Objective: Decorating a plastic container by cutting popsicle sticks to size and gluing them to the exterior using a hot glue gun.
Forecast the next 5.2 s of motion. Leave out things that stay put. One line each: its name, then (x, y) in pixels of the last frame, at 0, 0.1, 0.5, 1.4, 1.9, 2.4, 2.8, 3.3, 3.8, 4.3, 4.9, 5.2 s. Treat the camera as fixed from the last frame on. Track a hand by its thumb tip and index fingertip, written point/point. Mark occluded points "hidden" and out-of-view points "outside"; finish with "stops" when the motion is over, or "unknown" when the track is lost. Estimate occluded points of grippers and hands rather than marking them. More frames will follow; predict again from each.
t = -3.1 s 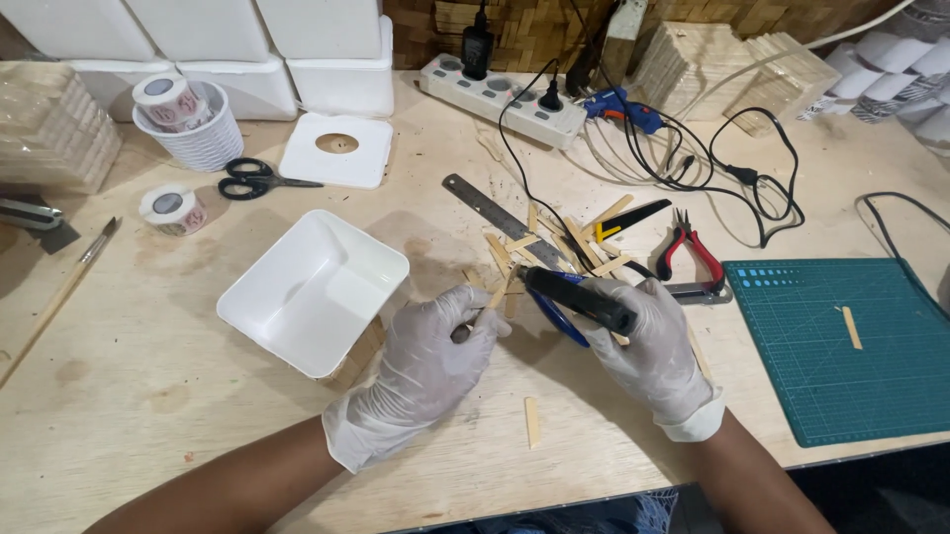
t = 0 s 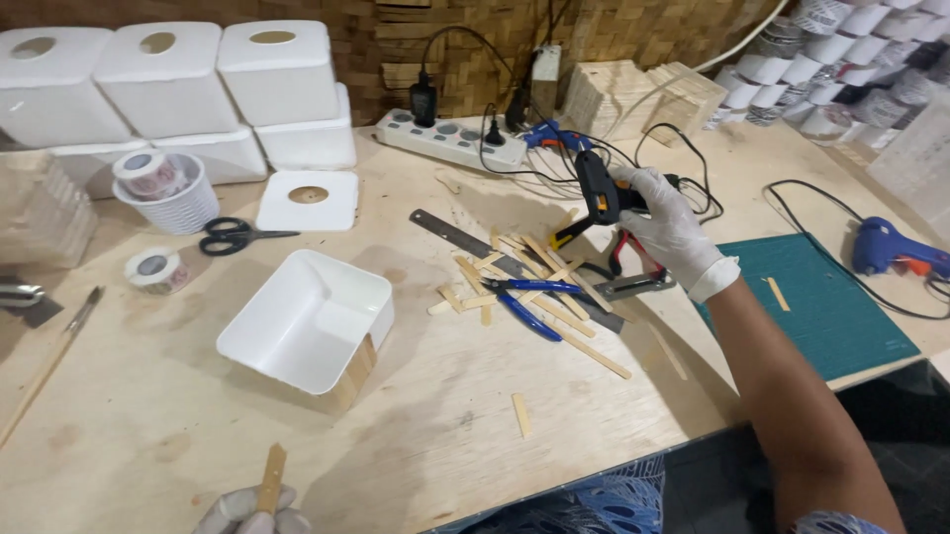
black hot glue gun: (600, 188) (569, 200) (403, 207) (132, 251) (111, 282) (115, 291) (138, 298) stops
pointed popsicle stick: hidden (279, 476) (295, 488) (265, 461) (295, 472) (275, 473) (288, 449) (428, 392) (482, 402) (558, 359) (557, 379) (538, 385)
white plastic container partly covered with sticks: (307, 326) (307, 326) (307, 326) (307, 326) (307, 326) (307, 326) (307, 326) (307, 326) (307, 326) (318, 331) (517, 354) (516, 353)
right hand: (621, 215)/(609, 171) (597, 222)/(581, 181) (447, 223)/(420, 189) (235, 250)/(190, 227) (203, 294)/(168, 264) (216, 276)/(178, 228) (338, 199)/(329, 177) (449, 449)/(436, 437) (491, 419)/(471, 426) (569, 376)/(562, 395) (591, 385)/(597, 398) (577, 386)/(578, 400)

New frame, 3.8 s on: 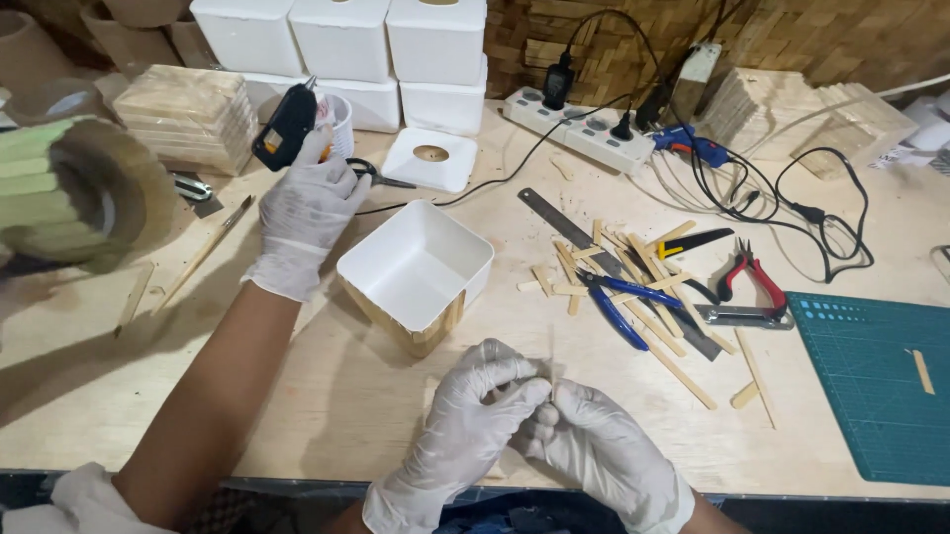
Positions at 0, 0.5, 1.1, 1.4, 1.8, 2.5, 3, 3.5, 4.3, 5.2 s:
pointed popsicle stick: (552, 371) (639, 353) (635, 369) (615, 369) (609, 364) (607, 380) (601, 371) (595, 364) (588, 372) (574, 375)
white plastic container partly covered with sticks: (416, 274) (417, 266) (608, 326) (607, 324) (600, 320) (596, 329) (589, 330) (588, 327) stops
left hand: (547, 388)/(545, 370) (441, 317)/(429, 313) (623, 394)/(625, 358) (615, 397)/(621, 360) (615, 390)/(622, 340) (606, 376)/(631, 346) (582, 364)/(587, 382) (573, 358)/(590, 366) (578, 378)/(593, 337) (575, 375)/(588, 349)
right hand: (556, 390)/(534, 391) (646, 372)/(634, 389) (672, 384)/(675, 399) (656, 381)/(652, 396) (646, 375)/(647, 395) (640, 387)/(651, 404) (637, 379)/(650, 383) (627, 363)/(639, 384) (624, 370)/(639, 363) (606, 370)/(634, 379)

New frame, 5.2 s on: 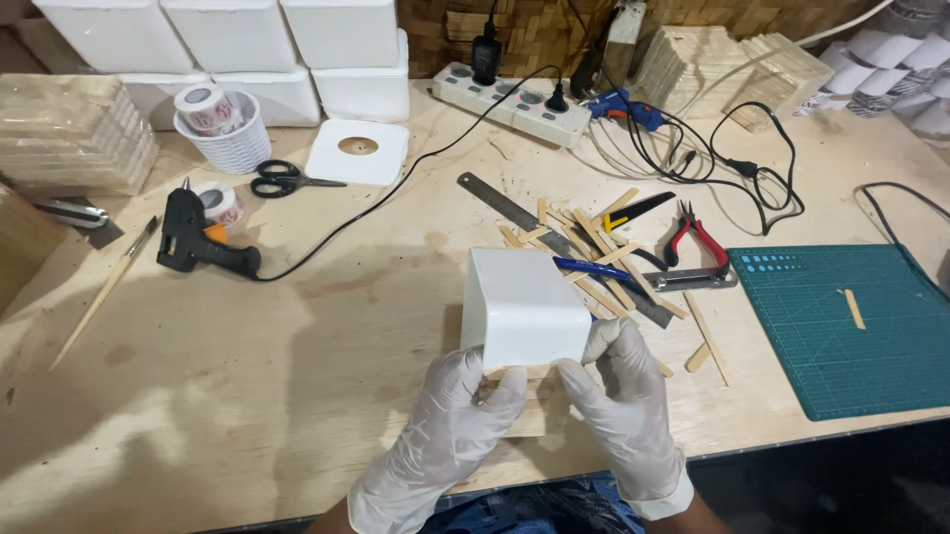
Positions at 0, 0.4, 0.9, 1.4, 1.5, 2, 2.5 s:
white plastic container partly covered with sticks: (525, 328) (522, 331) (523, 331) (521, 331) (522, 332) (443, 294) (422, 290)
left hand: (528, 372)/(539, 342) (544, 382)/(555, 345) (535, 377)/(542, 352) (531, 376)/(537, 347) (532, 377)/(539, 346) (482, 354)/(466, 358) (460, 363)/(452, 329)
right hand: (559, 363)/(588, 368) (563, 360)/(594, 352) (545, 365)/(580, 367) (571, 360)/(589, 364) (570, 360)/(588, 367) (636, 339)/(625, 345) (621, 348)/(616, 352)

